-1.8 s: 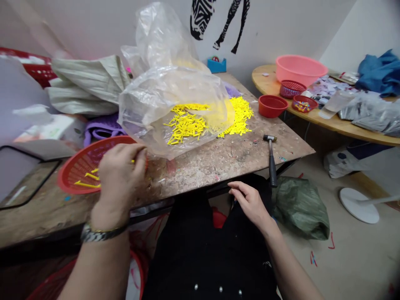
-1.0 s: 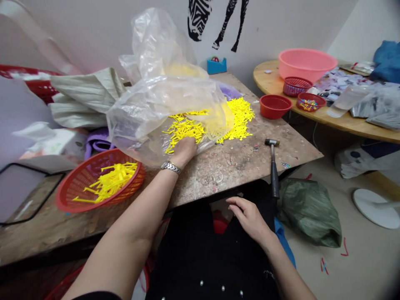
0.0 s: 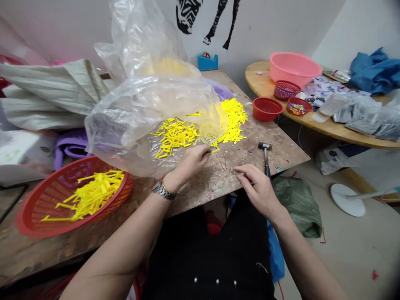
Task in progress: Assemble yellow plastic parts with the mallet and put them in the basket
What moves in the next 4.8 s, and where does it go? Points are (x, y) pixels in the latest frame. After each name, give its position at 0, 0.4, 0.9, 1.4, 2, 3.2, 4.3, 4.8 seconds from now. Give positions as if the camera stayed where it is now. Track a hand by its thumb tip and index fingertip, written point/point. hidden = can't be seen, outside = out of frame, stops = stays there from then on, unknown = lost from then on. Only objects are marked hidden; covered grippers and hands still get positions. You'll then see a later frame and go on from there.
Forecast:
short yellow plastic peg: (215, 151) (229, 161) (228, 160) (225, 165) (231, 164) (231, 164) (236, 161) (238, 159)
left hand: (209, 154)/(210, 156) (226, 162)/(225, 165) (226, 160)/(224, 160) (226, 163)/(225, 166) (214, 157)/(217, 157) (194, 140)/(195, 141) (235, 169)/(232, 171) (237, 169)/(235, 167)
right hand: (240, 176)/(232, 171) (235, 162)/(229, 160) (234, 163)/(231, 167) (229, 168)/(224, 170) (235, 168)/(230, 169) (236, 168)/(231, 169) (235, 167)/(233, 166) (234, 161)/(235, 164)

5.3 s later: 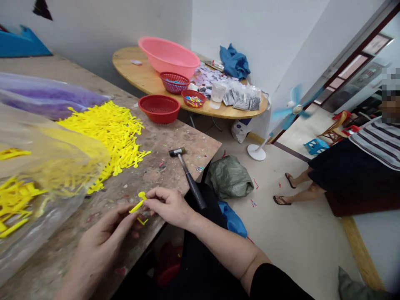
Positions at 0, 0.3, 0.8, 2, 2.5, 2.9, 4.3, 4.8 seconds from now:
short yellow plastic peg: (143, 196) (142, 198) (143, 199) (141, 203) (140, 205) (144, 203) (146, 202) (147, 204)
left hand: (143, 213)/(143, 208) (135, 211)/(139, 211) (129, 211)/(136, 213) (132, 212)/(140, 214) (131, 212)/(139, 215) (133, 211)/(139, 214) (138, 211)/(143, 213) (139, 212)/(144, 215)
right hand: (138, 204)/(142, 206) (145, 205)/(138, 207) (147, 205)/(137, 203) (148, 208)/(136, 206) (145, 211)/(135, 208) (148, 209)/(136, 206) (152, 208)/(139, 203) (152, 210)/(141, 204)

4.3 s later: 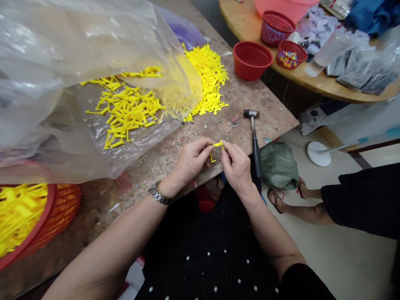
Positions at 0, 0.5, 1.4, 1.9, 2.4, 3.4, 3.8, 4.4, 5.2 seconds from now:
short yellow plastic peg: (221, 143) (220, 146) (222, 147) (223, 147) (223, 148) (237, 159) (233, 161) (231, 163) (228, 167)
bent yellow plastic stick: (215, 147) (214, 147) (215, 149) (217, 150) (217, 149) (225, 160) (225, 163) (225, 165) (223, 171)
left hand: (215, 147)/(217, 151) (214, 148)/(216, 153) (217, 150)/(219, 153) (219, 150)/(220, 154) (217, 151)/(220, 153) (226, 162)/(228, 162) (226, 166)/(228, 164) (225, 169)/(227, 167) (225, 173)/(227, 176)
right hand: (224, 151)/(216, 142) (223, 153)/(215, 144) (225, 154)/(218, 146) (227, 154)/(220, 145) (226, 156)/(219, 146) (242, 168)/(232, 158) (239, 170)/(228, 159) (237, 172)/(227, 160) (234, 176)/(224, 166)

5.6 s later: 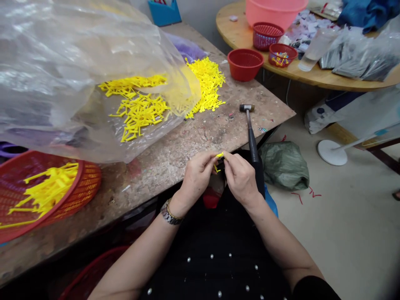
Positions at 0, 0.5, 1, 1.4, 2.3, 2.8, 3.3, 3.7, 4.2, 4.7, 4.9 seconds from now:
black-handled mallet: (251, 131) (251, 131) (251, 131) (251, 131) (251, 131) (251, 131) (250, 132) (257, 134) (231, 147) (224, 150) (237, 137)
short yellow plastic peg: (223, 154) (224, 160) (227, 161) (226, 161) (227, 159) (200, 141) stops
bent yellow plastic stick: (217, 157) (220, 162) (221, 163) (219, 164) (219, 155) (194, 141) (197, 141) stops
left hand: (217, 158)/(221, 161) (217, 164)/(221, 171) (221, 164)/(225, 167) (221, 165)/(223, 172) (217, 165)/(217, 169) (189, 147)/(190, 153) (190, 145)/(191, 148) (192, 146)/(194, 149) stops
right hand: (227, 161)/(219, 154) (229, 169)/(220, 158) (232, 167)/(224, 159) (230, 169)/(223, 160) (227, 165)/(227, 157) (261, 143)/(262, 138) (252, 140)/(252, 146) (256, 149)/(255, 146) (245, 173)/(241, 156) (241, 175)/(236, 156) (246, 175)/(245, 150)

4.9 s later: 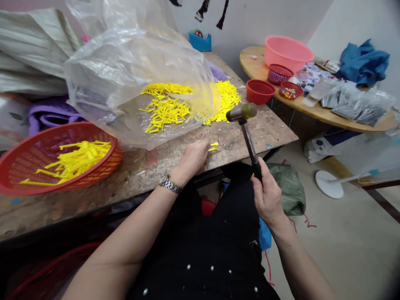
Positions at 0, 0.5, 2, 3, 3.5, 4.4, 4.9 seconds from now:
black-handled mallet: (250, 145) (239, 151) (259, 151) (254, 147) stops
short yellow plastic peg: (216, 146) (216, 146) (218, 144) (228, 160) (146, 135) hidden hidden
bent yellow plastic stick: (212, 144) (212, 145) (212, 141) (222, 157) (135, 132) hidden hidden
left hand: (207, 148)/(208, 151) (207, 148)/(207, 152) (208, 145)/(208, 153) (217, 160)/(221, 163) (126, 139)/(133, 142) (175, 124)/(177, 125) (176, 123)/(177, 124)
right hand: (253, 179)/(255, 157) (249, 178)/(248, 159) (257, 158)/(256, 150) (228, 164)/(227, 171) (229, 166)/(225, 163) (231, 171)/(225, 170) (231, 173)/(225, 173)

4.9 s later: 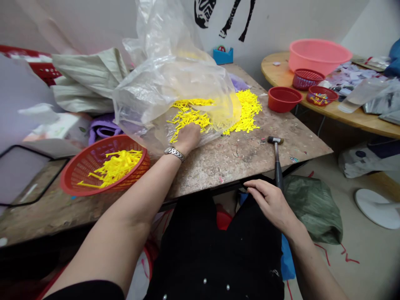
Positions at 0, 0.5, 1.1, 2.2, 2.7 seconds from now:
bent yellow plastic stick: hidden (211, 135) (241, 174) (221, 151) (221, 154)
left hand: (197, 132)/(198, 134) (211, 139)/(210, 140) (244, 171)/(242, 170) (226, 151)/(224, 152) (225, 152)/(223, 154)
right hand: (250, 188)/(243, 187) (251, 180)/(245, 171) (244, 167)/(240, 169) (258, 133)/(254, 133) (253, 129)/(252, 130)

